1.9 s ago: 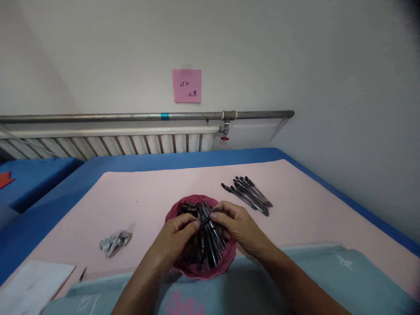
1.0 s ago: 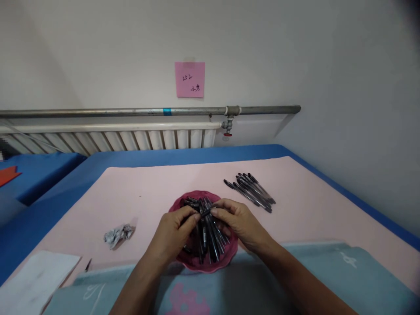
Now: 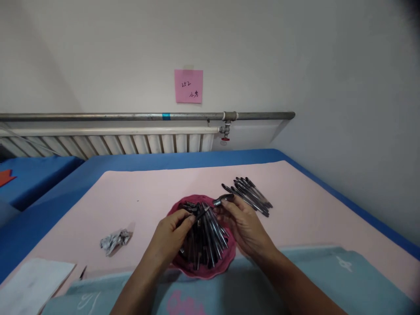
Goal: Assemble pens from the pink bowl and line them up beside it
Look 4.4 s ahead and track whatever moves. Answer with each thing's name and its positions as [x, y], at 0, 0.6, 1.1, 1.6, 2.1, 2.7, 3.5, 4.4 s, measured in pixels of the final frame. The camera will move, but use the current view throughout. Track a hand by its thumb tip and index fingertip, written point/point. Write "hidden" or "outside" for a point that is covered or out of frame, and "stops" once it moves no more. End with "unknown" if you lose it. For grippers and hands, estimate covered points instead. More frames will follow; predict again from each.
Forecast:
black gel pen: [194, 219] [202, 221] [245, 189] hidden hidden hidden hidden hidden
black pen cap: [223, 199] [209, 213] [248, 175] hidden hidden hidden hidden hidden
left hand: [193, 216]/[195, 226] [196, 213]/[199, 224] [192, 209]/[197, 214] [187, 211]/[191, 213] [199, 239]/[199, 236] [194, 235]/[196, 236] [178, 202]/[174, 204] [177, 202]/[175, 204]
right hand: [222, 199]/[222, 201] [204, 219]/[203, 215] [244, 190]/[239, 184] [249, 192]/[245, 189] [224, 213]/[222, 214] [217, 222]/[217, 222] [208, 227]/[205, 229] [208, 228]/[205, 230]

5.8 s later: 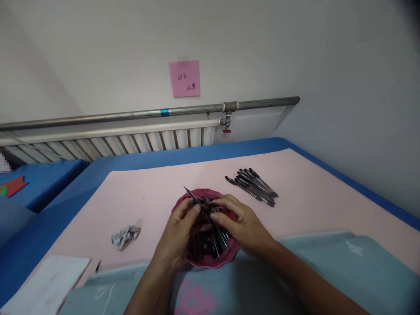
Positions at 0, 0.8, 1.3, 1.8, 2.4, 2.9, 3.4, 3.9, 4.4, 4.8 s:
clear pen barrel with refill: [198, 203] [183, 198] [208, 205] [199, 201] [194, 203] [196, 203] [194, 203] [194, 202] [194, 203] [169, 191]
left hand: [201, 204]/[203, 200] [186, 196]/[186, 191] [211, 215]/[212, 213] [207, 210]/[207, 205] [201, 203]/[201, 199] [201, 205]/[202, 200] [201, 204]/[201, 201] [199, 204]/[200, 201] [200, 205]/[202, 202] [176, 197]/[179, 192]
right hand: [216, 211]/[210, 206] [232, 230]/[228, 227] [224, 216]/[215, 213] [218, 212]/[214, 206] [216, 226]/[210, 214] [216, 225]/[213, 217] [215, 223]/[210, 214] [214, 224]/[207, 213] [213, 226]/[209, 220] [212, 219]/[207, 218]

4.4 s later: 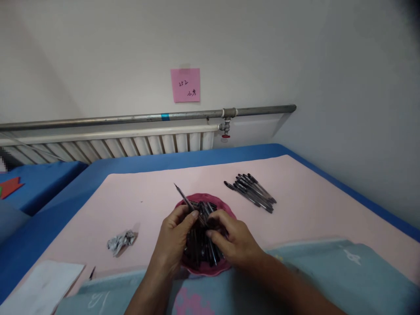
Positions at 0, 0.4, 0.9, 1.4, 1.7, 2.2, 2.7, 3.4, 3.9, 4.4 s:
clear pen barrel with refill: [192, 208] [168, 195] [159, 194] [169, 195] [178, 200] [197, 205] [202, 208] [197, 212] [177, 203] [172, 201]
black rubber pen grip: hidden hidden hidden hidden [197, 204] [209, 195] [213, 192] [200, 207] [180, 195] [175, 194]
left hand: [198, 210]/[200, 207] [175, 201]/[177, 196] [161, 195]/[167, 195] [171, 197]/[176, 197] [180, 201]/[183, 207] [198, 210]/[203, 207] [203, 212]/[208, 210] [201, 211]/[202, 210] [179, 199]/[182, 204] [174, 197]/[176, 203]
right hand: [212, 232]/[207, 226] [210, 225]/[205, 223] [201, 219]/[195, 223] [199, 234]/[197, 240] [204, 207]/[196, 207] [212, 196]/[208, 187] [217, 187]/[215, 184] [202, 206]/[202, 196] [206, 207]/[203, 207] [199, 232]/[199, 234]

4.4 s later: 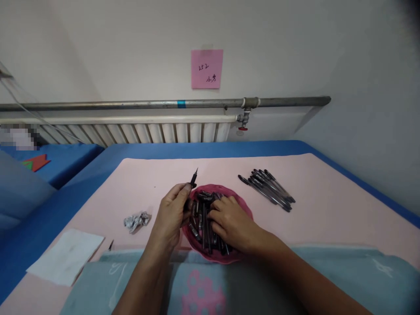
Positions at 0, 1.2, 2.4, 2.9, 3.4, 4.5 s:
clear pen barrel with refill: [190, 188] [214, 203] [220, 213] [216, 209] [214, 208] [218, 204]
black rubber pen grip: [193, 181] [218, 199] [222, 211] [220, 208] [218, 205] [221, 200]
left hand: [193, 185]/[193, 191] [215, 201]/[218, 202] [217, 209]/[209, 217] unknown
right hand: [212, 221]/[212, 223] [231, 186]/[227, 186] [236, 208]/[229, 202] [226, 197]/[225, 198] [226, 196]/[223, 196] [230, 193]/[230, 195]

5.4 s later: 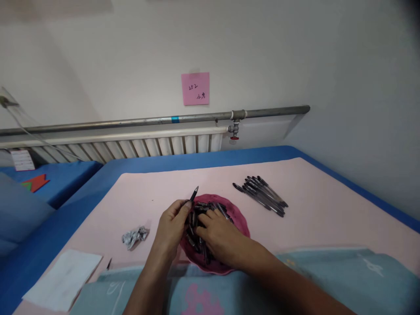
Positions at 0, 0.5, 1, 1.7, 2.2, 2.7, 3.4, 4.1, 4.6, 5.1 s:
clear pen barrel with refill: [191, 200] [191, 201] [193, 201] [204, 211] [202, 210] [206, 216] [207, 219] hidden hidden [208, 218]
left hand: [193, 202]/[195, 207] [192, 203]/[194, 206] [195, 202]/[196, 208] [203, 213]/[209, 212] [205, 213]/[208, 210] [207, 215]/[206, 213] [205, 218]/[203, 215] unknown
right hand: [202, 236]/[198, 235] [204, 228]/[198, 227] [215, 205]/[209, 199] [229, 200]/[216, 194] [219, 216]/[206, 204] [283, 211]/[275, 208] [288, 213]/[280, 210] [290, 209]/[283, 205] [287, 211]/[281, 209] [288, 204]/[281, 201]

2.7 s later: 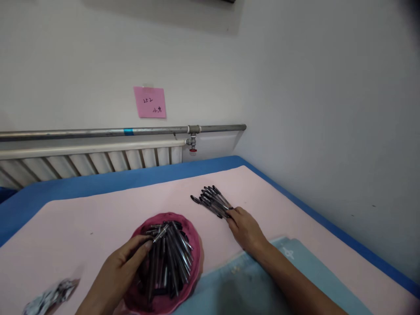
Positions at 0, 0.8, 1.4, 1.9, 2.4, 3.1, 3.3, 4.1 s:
clear pen barrel with refill: [153, 242] [155, 244] hidden hidden [157, 242] [167, 238] [170, 237] hidden
black gel pen: hidden hidden [225, 202] [224, 203] [227, 204] [170, 237] [171, 237] [224, 193]
right hand: [230, 217]/[225, 215] [234, 218]/[228, 216] [235, 214]/[231, 211] [233, 216]/[229, 215] [233, 210]/[228, 208] [188, 266]/[181, 260] [186, 278]/[178, 265] [235, 202]/[231, 201]

